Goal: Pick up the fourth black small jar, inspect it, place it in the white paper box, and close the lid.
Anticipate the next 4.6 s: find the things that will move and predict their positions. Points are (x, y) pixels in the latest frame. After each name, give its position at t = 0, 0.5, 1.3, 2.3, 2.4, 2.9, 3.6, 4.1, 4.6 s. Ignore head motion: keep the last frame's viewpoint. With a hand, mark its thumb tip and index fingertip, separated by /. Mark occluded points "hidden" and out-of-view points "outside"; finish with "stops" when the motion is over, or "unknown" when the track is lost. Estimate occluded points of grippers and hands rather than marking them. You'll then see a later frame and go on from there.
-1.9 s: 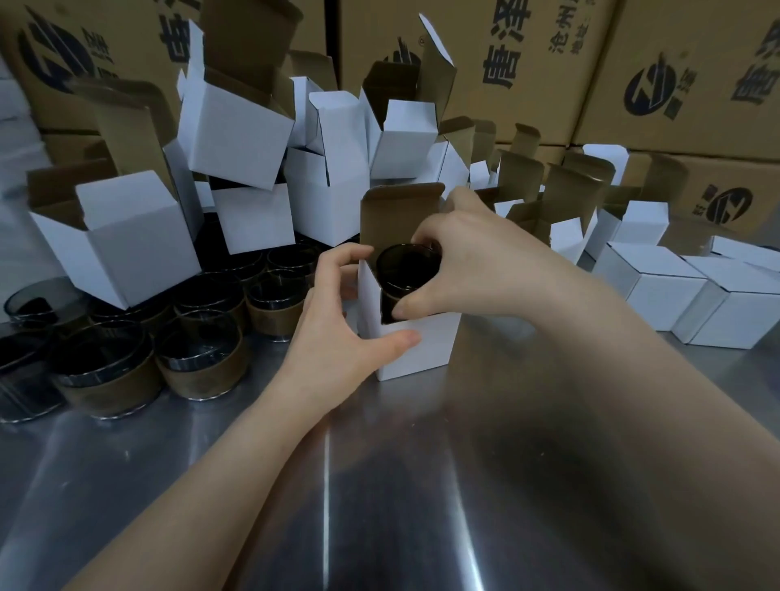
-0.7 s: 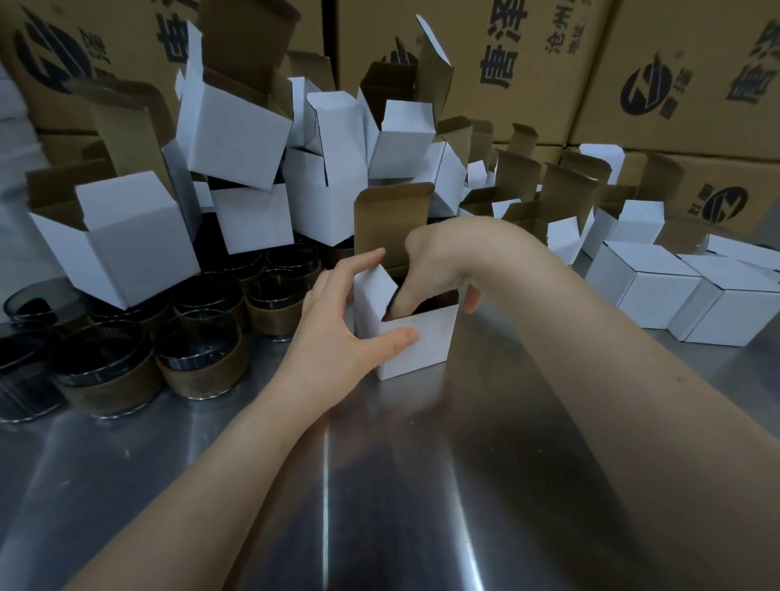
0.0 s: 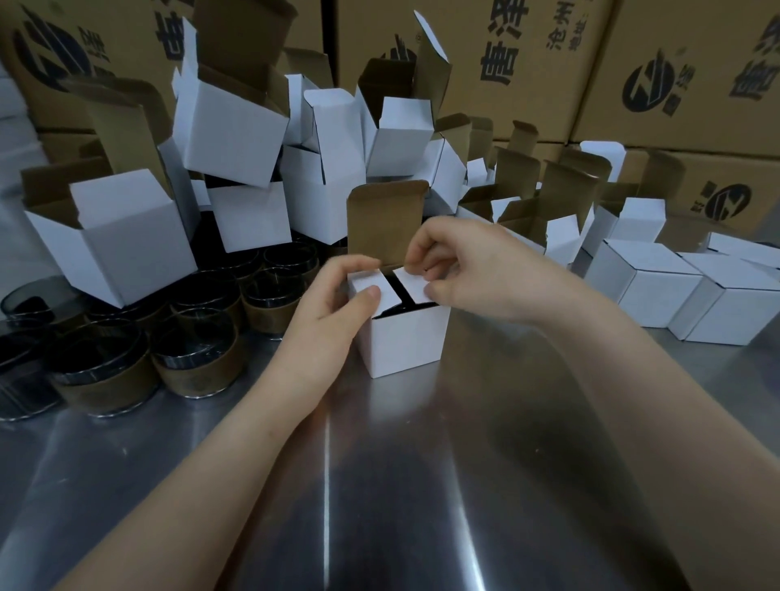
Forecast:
small white paper box: (401, 324) (400, 323) (405, 325) (401, 323) (401, 323) (399, 322) (431, 322) (550, 317) (584, 297)
left hand: (376, 291)/(385, 264) (375, 290)/(365, 239) (402, 299)/(407, 275) (401, 315)/(412, 291) (403, 318)/(412, 291) (401, 319)/(413, 296) (404, 312)/(404, 269) (382, 312)/(399, 316) (380, 313)/(395, 319)
right hand: (426, 285)/(407, 263) (423, 286)/(425, 209) (417, 283)/(419, 269) (414, 298)/(416, 292) (415, 299)/(415, 295) (413, 299)/(414, 304) (418, 328)/(429, 277) (533, 319)/(555, 272) (561, 284)/(608, 252)

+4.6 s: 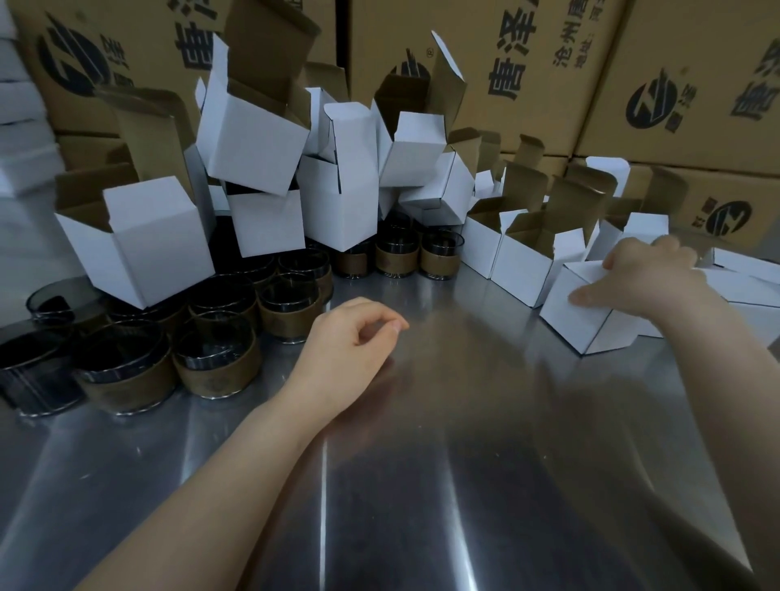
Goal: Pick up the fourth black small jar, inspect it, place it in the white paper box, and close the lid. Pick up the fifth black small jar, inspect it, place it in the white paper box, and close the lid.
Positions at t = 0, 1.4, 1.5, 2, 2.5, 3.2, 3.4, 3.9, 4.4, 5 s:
small white paper box: (591, 308) (609, 295) stops
black glass jar with brown band: (441, 253) (438, 250) (438, 250) (443, 260) (418, 275) (397, 277) (398, 277) (398, 277) (400, 272) (409, 283)
left hand: (393, 320)/(408, 326) (392, 320)/(406, 328) (392, 320)/(404, 327) (390, 320)/(406, 328) (382, 317)/(382, 271) (395, 315)/(373, 252) (397, 315)/(375, 248) (384, 325)/(373, 248) (392, 327)/(362, 254) (404, 322)/(376, 240)
right hand: (568, 295)/(613, 265) (417, 255)/(452, 235) (422, 255)/(455, 236) (426, 263)/(453, 245) (394, 282)/(432, 249) (369, 311)/(396, 252) (369, 312)/(400, 253) (370, 316)/(404, 246) (377, 309)/(399, 234) (379, 294)/(418, 223)

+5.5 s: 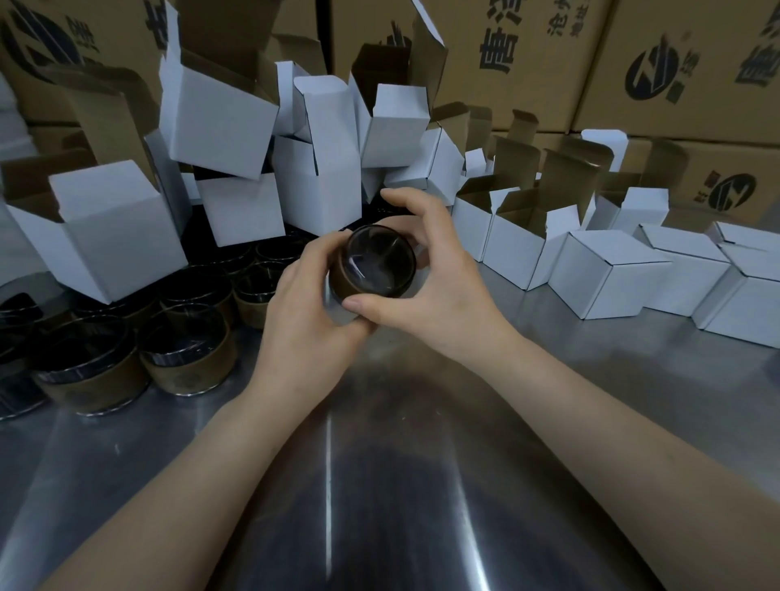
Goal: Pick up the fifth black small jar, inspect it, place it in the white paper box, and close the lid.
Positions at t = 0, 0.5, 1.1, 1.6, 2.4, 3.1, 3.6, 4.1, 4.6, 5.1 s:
black glass jar with brown band: (374, 263) (348, 261) (371, 259) (380, 244) (381, 236) (367, 251) (368, 266) (373, 246) (358, 265) (364, 266)
left hand: (376, 312)/(361, 237) (393, 296)/(329, 234) (403, 303)/(363, 235) (358, 276)/(340, 242) (358, 271)/(343, 228) (379, 294)/(345, 223) (370, 304)/(348, 214) (369, 276)/(370, 272) (363, 271)/(344, 251) (350, 254)/(351, 257)
right hand: (345, 302)/(383, 195) (372, 260)/(386, 194) (399, 234)/(360, 247) (395, 249)/(378, 232) (398, 242)/(377, 228) (406, 270)/(367, 239) (384, 259)/(380, 238) (370, 291)/(384, 221) (377, 283)/(375, 231) (386, 281)/(383, 216)

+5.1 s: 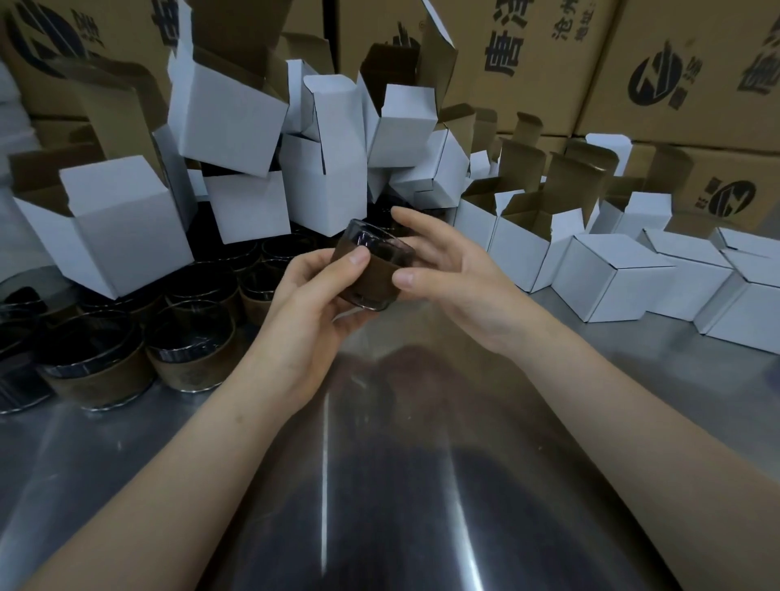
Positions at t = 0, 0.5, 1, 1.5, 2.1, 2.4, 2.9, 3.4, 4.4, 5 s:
black glass jar with brown band: (372, 266) (405, 253) (483, 263) (441, 266) (411, 303) (412, 306) (424, 211) (441, 231) (435, 269) (451, 276)
small white paper box: (531, 245) (531, 245) (536, 231) (484, 236) (391, 270) (385, 276) (407, 304) (412, 306) (418, 306) (420, 307)
left hand: (359, 253)/(359, 256) (355, 245)/(372, 256) (362, 261)/(383, 274) (351, 261)/(366, 254) (419, 353)/(375, 220) (422, 333)/(362, 220) (410, 334)/(363, 238) (415, 336)/(361, 255) (420, 348)/(411, 240) (417, 350)/(440, 255)
right hand: (393, 280)/(391, 216) (403, 250)/(408, 238) (457, 262)/(496, 257) (411, 272)/(451, 265) (409, 315)/(398, 282) (420, 308)/(394, 285) (440, 213)/(421, 181) (435, 240)/(443, 183) (416, 290)/(426, 255) (419, 303)/(418, 267)

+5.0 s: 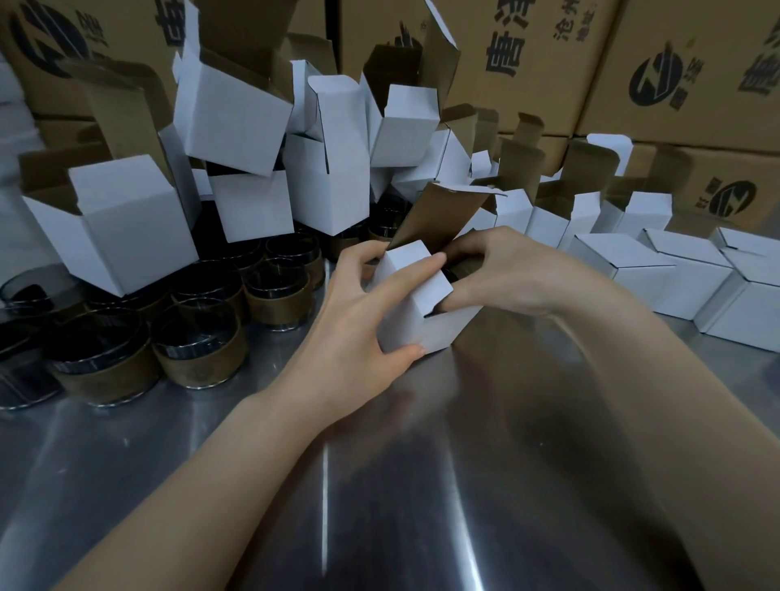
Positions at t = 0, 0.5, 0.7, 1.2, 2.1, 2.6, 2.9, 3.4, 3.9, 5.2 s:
small white paper box: (618, 272) (618, 272) (618, 272) (618, 272) (618, 272) (618, 272) (618, 272) (618, 272) (618, 272) (649, 282)
black glass jar with brown band: (453, 274) (430, 287) (430, 287) (430, 287) hidden hidden hidden hidden hidden hidden
small white paper box: (423, 305) (419, 313) (418, 315) (411, 312) (413, 311) (412, 311) (415, 311) (413, 311) (411, 307) (516, 265)
left hand: (419, 348)/(443, 254) (409, 338)/(418, 257) (417, 304)/(417, 264) (401, 297)/(390, 238) (400, 291)/(407, 258) (399, 294)/(413, 269) (398, 294)/(412, 268) (400, 302)/(411, 284) (400, 306)/(414, 289) (389, 312)/(407, 306)
right hand: (422, 301)/(420, 265) (422, 261)/(423, 215) (431, 254)/(417, 230) (441, 204)/(459, 187) (429, 275)/(425, 263) (432, 283)/(429, 271) (435, 283)/(428, 273) (433, 288)/(422, 284) (410, 304)/(416, 284) (507, 248)/(540, 232)

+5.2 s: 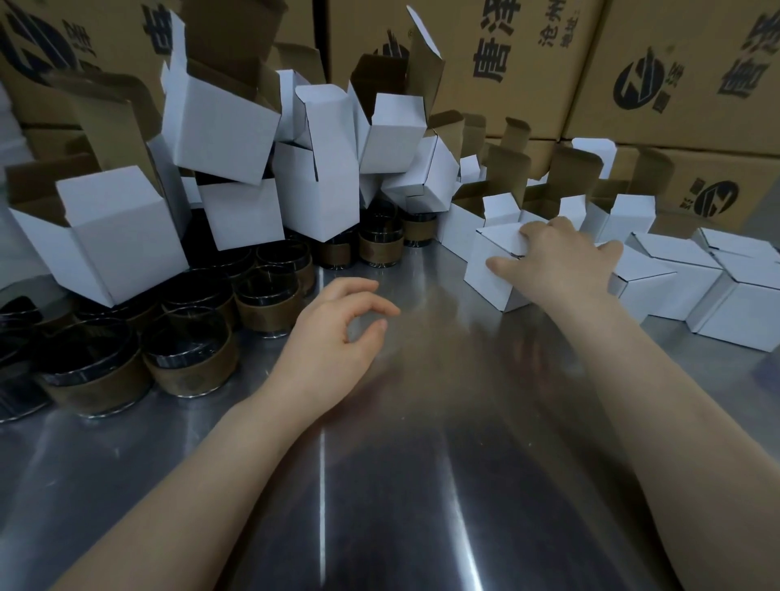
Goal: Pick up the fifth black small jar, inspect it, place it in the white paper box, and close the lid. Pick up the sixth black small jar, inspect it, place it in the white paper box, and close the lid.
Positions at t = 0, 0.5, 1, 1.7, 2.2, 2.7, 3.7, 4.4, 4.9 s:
small white paper box: (503, 268) (528, 266) (540, 266) stops
black glass jar with brown band: (380, 242) (380, 242) (380, 242) (377, 243) (391, 255) (384, 270) (373, 267) (387, 286) (391, 285)
small white paper box: (740, 302) (741, 301) (716, 307) stops
left hand: (379, 317)/(396, 311) (381, 321)/(400, 315) (389, 330)/(405, 329) (383, 328)/(404, 328) (367, 314)/(378, 277) (379, 314)/(347, 249) (374, 307)/(354, 244) (390, 316)/(365, 229) (384, 317)/(372, 247)
right hand: (495, 251)/(527, 235) (521, 254)/(560, 252) (417, 259)/(423, 232) (366, 247)/(406, 218) (378, 262)/(406, 234) (372, 292)/(402, 252) (366, 308)/(387, 234) (362, 307)/(393, 221) (354, 311)/(395, 211)

